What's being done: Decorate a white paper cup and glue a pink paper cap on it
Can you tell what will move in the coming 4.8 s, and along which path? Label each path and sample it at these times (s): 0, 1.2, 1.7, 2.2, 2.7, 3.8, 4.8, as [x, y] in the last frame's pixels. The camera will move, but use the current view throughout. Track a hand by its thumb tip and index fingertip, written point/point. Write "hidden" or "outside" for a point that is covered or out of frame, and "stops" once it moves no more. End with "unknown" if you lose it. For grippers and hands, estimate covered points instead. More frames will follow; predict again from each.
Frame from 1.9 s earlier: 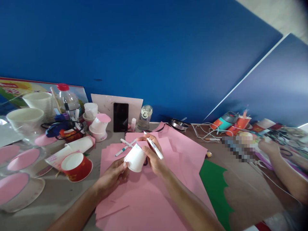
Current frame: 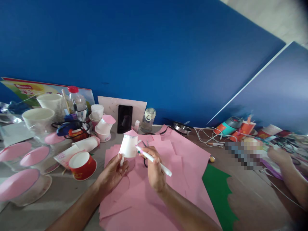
white marker with pink tip: [155, 162] [148, 171] [147, 171] [148, 170] [148, 170] [152, 168] [151, 167]
left hand: [122, 153]/[120, 165] [126, 155]/[127, 157] [126, 156]/[128, 155] [126, 156]/[128, 155] [126, 156]/[128, 156] [124, 155]/[124, 159] [125, 155]/[126, 157]
right hand: [157, 159]/[141, 150] [137, 164]/[133, 162] [136, 164]/[131, 161] [138, 164]/[134, 162] [138, 163]/[133, 161] [142, 160]/[137, 160] [142, 159]/[137, 160]

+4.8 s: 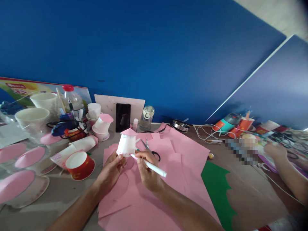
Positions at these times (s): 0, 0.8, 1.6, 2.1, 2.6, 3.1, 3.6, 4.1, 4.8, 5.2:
white paper cup with pink cap: [127, 143] [127, 143] [127, 143] [126, 143] [127, 143] [127, 143] [127, 143] [130, 146] [134, 148] [133, 148]
white marker with pink tip: [150, 166] [151, 165] [151, 164] [153, 164] [153, 164] [152, 164] [155, 162] [151, 154] stops
left hand: [123, 154]/[124, 156] [122, 153]/[122, 158] [122, 153]/[121, 160] [120, 153]/[120, 157] [121, 153]/[120, 159] [120, 153]/[120, 159] [120, 152]/[120, 158] [122, 152]/[125, 159] [127, 158]/[126, 166] [130, 158]/[131, 161]
right hand: [140, 158]/[135, 159] [141, 158]/[136, 159] [142, 157]/[137, 158] [143, 156]/[138, 158] [143, 156]/[138, 159] [142, 157]/[137, 159] [147, 155]/[141, 156] [141, 149]/[142, 140] [139, 152]/[142, 142] [137, 153]/[141, 141]

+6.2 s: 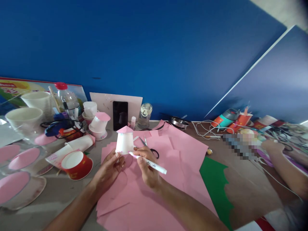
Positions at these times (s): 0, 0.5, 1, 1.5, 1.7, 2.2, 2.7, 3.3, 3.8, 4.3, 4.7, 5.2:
right hand: [140, 157]/[132, 154] [138, 157]/[130, 156] [138, 156]/[131, 157] [138, 155]/[131, 156] [138, 155]/[131, 156] [143, 153]/[135, 155] [143, 153]/[135, 155] [142, 153]/[135, 156] [143, 152]/[136, 155] stops

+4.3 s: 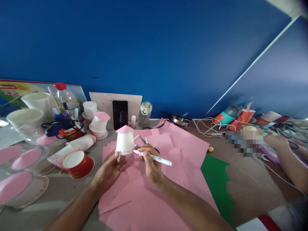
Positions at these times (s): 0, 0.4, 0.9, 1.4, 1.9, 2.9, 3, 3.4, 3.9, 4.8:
white paper cup with pink cap: [125, 141] [125, 141] [125, 141] [125, 141] [124, 141] [125, 142] [125, 142] [125, 142] [127, 144] [136, 147]
white marker with pink tip: [154, 158] [153, 159] [153, 158] [153, 158] [154, 157] [153, 159] [154, 158] [157, 156] [155, 148] [151, 149]
left hand: [120, 152]/[119, 157] [120, 153]/[119, 157] [121, 152]/[119, 159] [121, 152]/[120, 159] [119, 152]/[118, 155] [118, 152]/[117, 153] [119, 152]/[117, 153] [118, 152]/[117, 155] [120, 152]/[122, 155] [128, 158]/[135, 149]
right hand: [145, 150]/[137, 154] [144, 151]/[136, 154] [145, 151]/[136, 154] [145, 150]/[137, 154] [146, 151]/[138, 154] [144, 152]/[136, 155] [145, 151]/[136, 155] [150, 148]/[143, 148] [149, 140]/[146, 134] [140, 147]/[145, 135]

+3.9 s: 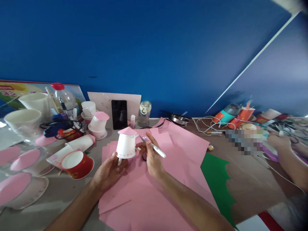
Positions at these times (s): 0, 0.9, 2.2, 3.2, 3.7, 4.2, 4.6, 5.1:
white paper cup with pink cap: [126, 144] [135, 147] [122, 138] [125, 141] stops
white marker with pink tip: [154, 147] [151, 148] [156, 154] [150, 159] stops
left hand: [119, 152]/[122, 155] [128, 157]/[135, 149] [118, 150]/[116, 157] [122, 151]/[122, 156] [123, 151]/[123, 154] stops
right hand: [148, 139]/[146, 133] [139, 146]/[145, 134] [154, 148]/[142, 141] [142, 152]/[133, 153] [142, 151]/[134, 153] [141, 152]/[134, 153] stops

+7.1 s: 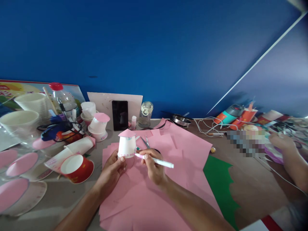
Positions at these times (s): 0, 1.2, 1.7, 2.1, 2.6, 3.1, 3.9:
left hand: [125, 155]/[126, 157] [124, 154]/[125, 157] [125, 155]/[124, 158] [124, 154]/[124, 158] [121, 152]/[119, 160] [118, 151]/[120, 156] [116, 148]/[122, 153]
right hand: [146, 154]/[140, 157] [148, 152]/[141, 155] [145, 158]/[138, 158] [148, 153]/[146, 147] [147, 155]/[143, 151] [146, 155]/[142, 152] [145, 157]/[141, 154]

